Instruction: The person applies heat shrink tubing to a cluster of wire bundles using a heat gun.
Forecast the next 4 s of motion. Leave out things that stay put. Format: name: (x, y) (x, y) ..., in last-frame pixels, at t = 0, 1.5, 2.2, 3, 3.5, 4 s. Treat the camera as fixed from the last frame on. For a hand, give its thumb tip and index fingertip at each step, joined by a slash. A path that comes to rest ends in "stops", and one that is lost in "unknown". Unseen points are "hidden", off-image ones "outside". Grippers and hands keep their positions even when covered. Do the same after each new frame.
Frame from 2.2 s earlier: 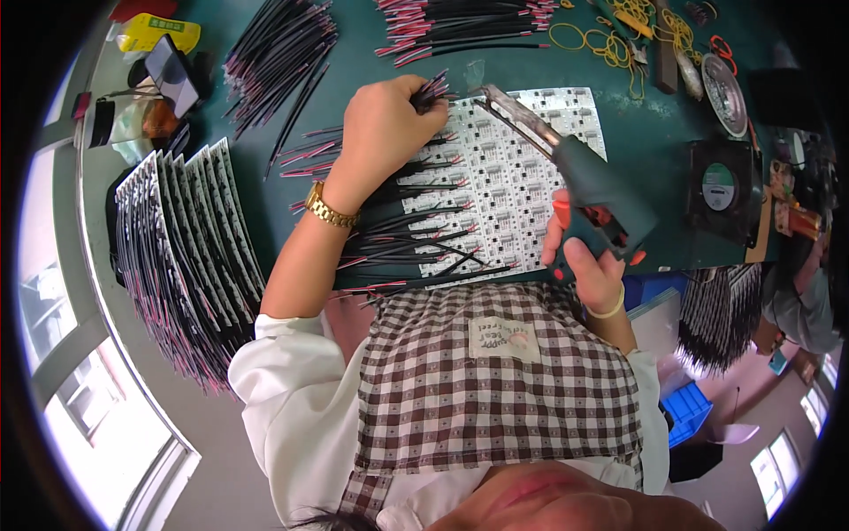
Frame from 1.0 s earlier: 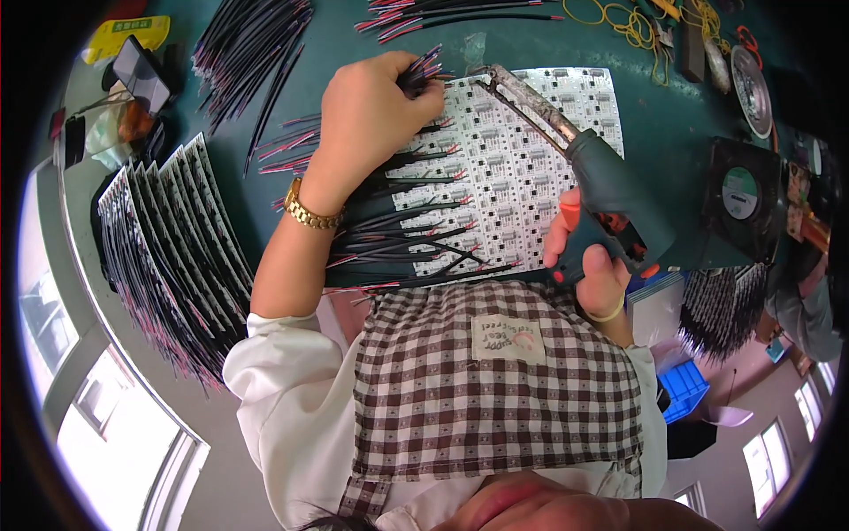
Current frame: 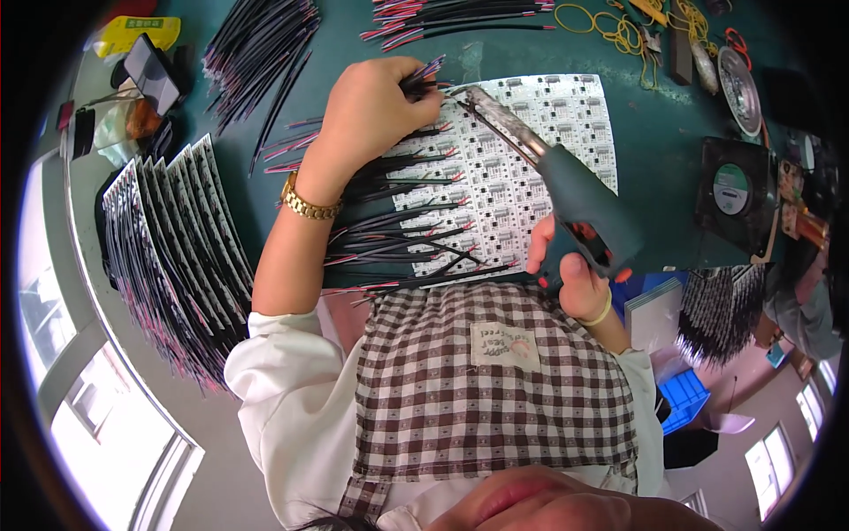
dark green soldering gun: (581, 199) (572, 188) (595, 201) (567, 200) (605, 201) (602, 195)
small bunch of black wires: (418, 81) (424, 96) (426, 96) (424, 93) (418, 89) (414, 107)
left hand: (433, 95)/(418, 87) (438, 106)/(423, 95) (441, 109)/(424, 96) (438, 108)/(424, 99) (429, 103)/(417, 87) (424, 118)/(414, 107)
right hand: (552, 263)/(534, 228) (553, 237)/(542, 210) (584, 262)/(553, 205) (558, 252)/(531, 229) (594, 255)/(560, 199) (595, 250)/(561, 198)

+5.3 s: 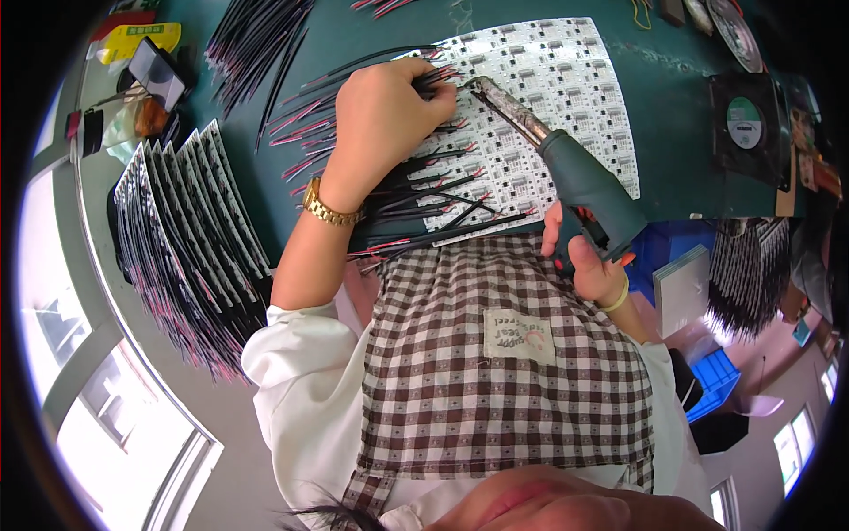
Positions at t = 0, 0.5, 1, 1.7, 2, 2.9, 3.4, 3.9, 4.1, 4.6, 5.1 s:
dark green soldering gun: (584, 183) (607, 193) (588, 192) (610, 186) (596, 184) (603, 192) (587, 214) (580, 209) (580, 208) (600, 207) (587, 206)
small bunch of black wires: (427, 82) (427, 75) (436, 81) (413, 75) (341, 46) (423, 97) (436, 103) (441, 105) (440, 103) (432, 92) (437, 93)
left hand: (448, 92)/(432, 85) (443, 90)/(429, 81) (448, 93)/(434, 82) (419, 78)/(416, 68) (361, 49)/(360, 36) (450, 103)/(441, 89) (454, 114)/(444, 101) (453, 117)/(445, 106) (448, 114)/(438, 101) (443, 106)/(435, 95) (451, 114)/(444, 102)
right hand: (571, 240)/(553, 221) (609, 265)/(562, 196) (581, 255)/(555, 232) (603, 248)/(561, 186) (592, 243)/(552, 188) (591, 250)/(556, 190) (574, 275)/(554, 217) (570, 268)/(552, 232) (570, 268)/(555, 230) (585, 267)/(560, 214) (580, 263)/(556, 234)

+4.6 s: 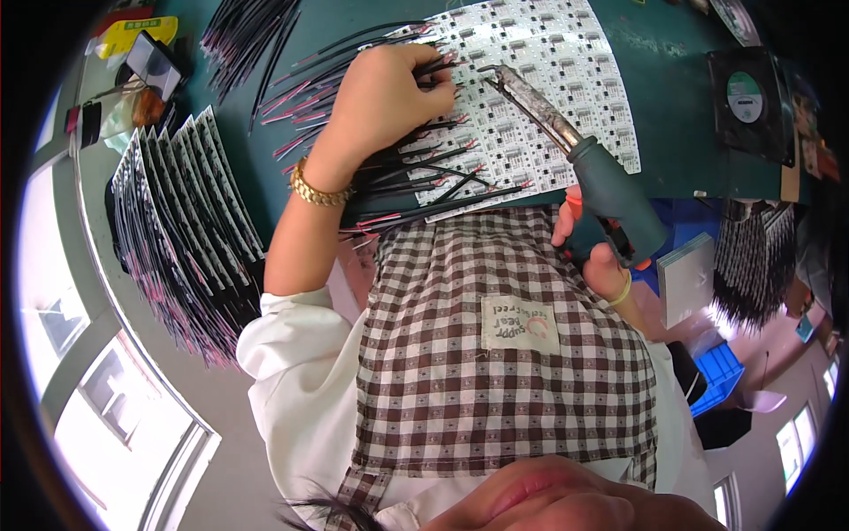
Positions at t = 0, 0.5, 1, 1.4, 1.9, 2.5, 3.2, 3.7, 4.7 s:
dark green soldering gun: (609, 189) (594, 188) (616, 189) (601, 183) (612, 195) (621, 206) (596, 228) (603, 236) (625, 231)
small bunch of black wires: (430, 68) (435, 69) (435, 70) (401, 75) (280, 72) (432, 113) (446, 98) (448, 98) (448, 105)
left hand: (441, 81)/(432, 71) (449, 89)/(442, 78) (443, 87)/(434, 76) (411, 86)/(413, 72) (292, 80)/(290, 58) (450, 112)/(443, 107) (454, 114)/(441, 110) (456, 112)/(441, 107) (457, 120)/(438, 115)
right hand: (593, 252)/(566, 196) (588, 248)/(562, 217) (603, 252)/(571, 194) (597, 244)/(558, 184) (602, 259)/(563, 196) (608, 266)/(575, 205) (569, 284)/(568, 239) (579, 288)/(579, 239) (603, 282)/(571, 248)

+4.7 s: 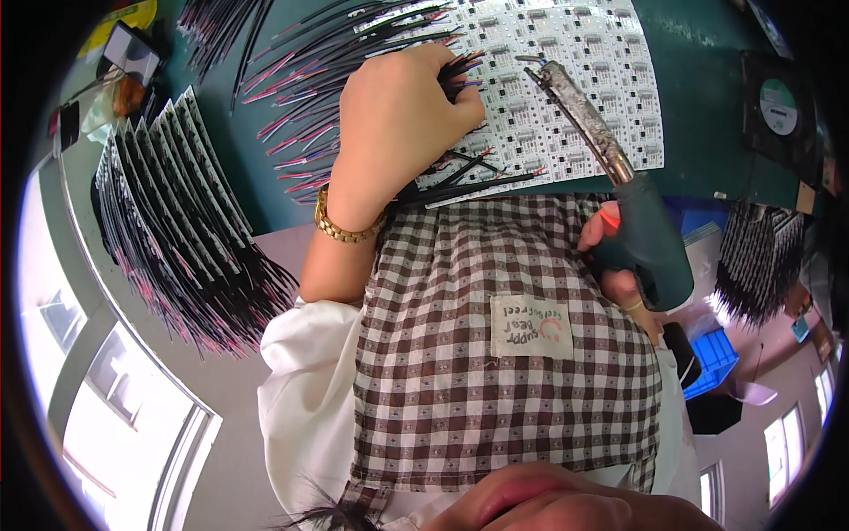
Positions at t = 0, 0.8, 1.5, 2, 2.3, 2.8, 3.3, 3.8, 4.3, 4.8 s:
dark green soldering gun: (645, 226) (615, 211) (636, 217) (646, 221) (649, 231) (640, 244) (629, 238) (644, 247) (637, 242) (635, 244)
small bunch of black wires: (455, 73) (458, 74) (459, 74) (385, 85) (392, 138) (464, 109) (465, 113) (469, 108) stops
left hand: (465, 90)/(443, 84) (468, 92)/(446, 86) (466, 87)/(440, 79) (410, 64)/(392, 52) (421, 103)/(423, 92) (481, 113)/(467, 101) (481, 113)/(466, 105) (485, 113)/(469, 102) stops
right hand: (620, 281)/(584, 236) (601, 276)/(578, 223) (612, 283)/(586, 214) (622, 286)/(608, 198) (622, 291)/(600, 237) (621, 293)/(607, 240) (599, 296)/(596, 240) (616, 292)/(603, 224) (620, 299)/(599, 233) (599, 293)/(597, 250)

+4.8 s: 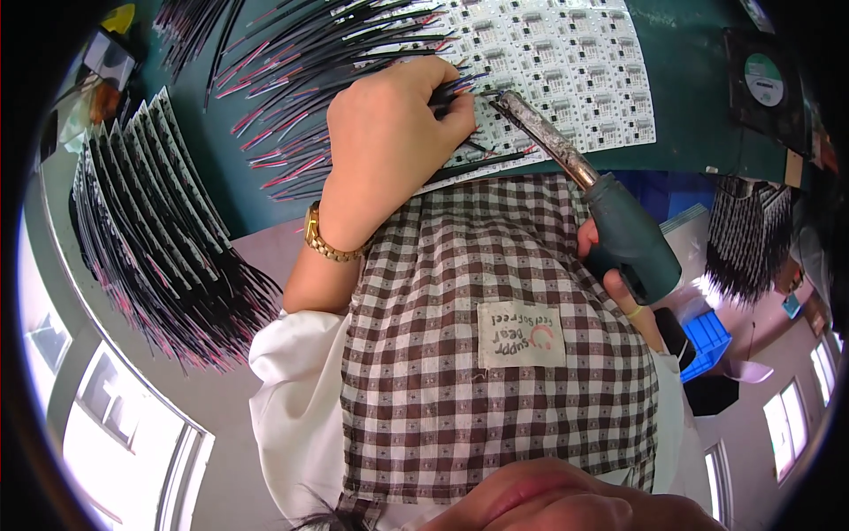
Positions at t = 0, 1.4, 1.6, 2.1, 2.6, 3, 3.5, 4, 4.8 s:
dark green soldering gun: (624, 226) (626, 244) (623, 244) (611, 239) (627, 243) (623, 243) (652, 214) (663, 152) (695, 139)
small bunch of black wires: (446, 93) (440, 132) (442, 130) (436, 126) (436, 109) (443, 122) (445, 123) hidden hidden
left hand: (462, 95)/(447, 83) (459, 130)/(445, 126) (459, 128)/(447, 126) (453, 128)/(439, 124) (452, 119)/(435, 109) (455, 129)/(441, 112) (456, 125)/(445, 113) (195, 63)/(189, 26) unknown
right hand: (590, 279)/(584, 235) (600, 300)/(593, 228) (608, 301)/(588, 237) (592, 296)/(584, 241) (604, 306)/(594, 224) (595, 295)/(584, 247) (639, 283)/(595, 190) (676, 223)/(601, 139) (704, 221)/(625, 112)

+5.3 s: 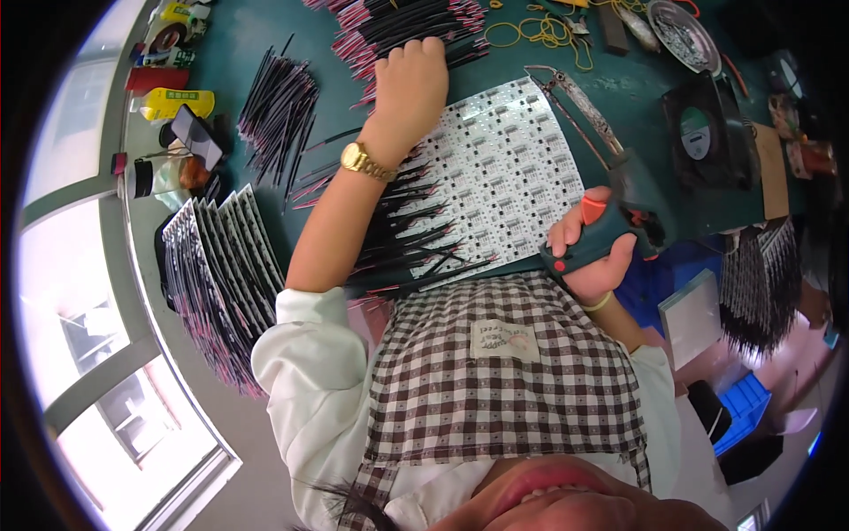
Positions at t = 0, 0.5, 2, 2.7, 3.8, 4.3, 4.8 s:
dark green soldering gun: (631, 199) (632, 194) (629, 198) (581, 182) (585, 196) (579, 196) (575, 202)
bunch of black wires with red and white tips: (422, 69) (438, 71) (401, 105) (430, 119) stops
left hand: (431, 68)/(432, 50) (441, 78)/(433, 64) (421, 109)/(405, 107) (448, 130)/(434, 119) (446, 126)/(427, 130) (448, 130)/(432, 125) (449, 131)/(433, 125)
right hand: (640, 243)/(586, 188) (638, 233)/(590, 184) (628, 237)/(586, 190) (567, 238)/(550, 194) (556, 257)/(540, 234) (567, 261)/(547, 218) (552, 265)/(543, 238)

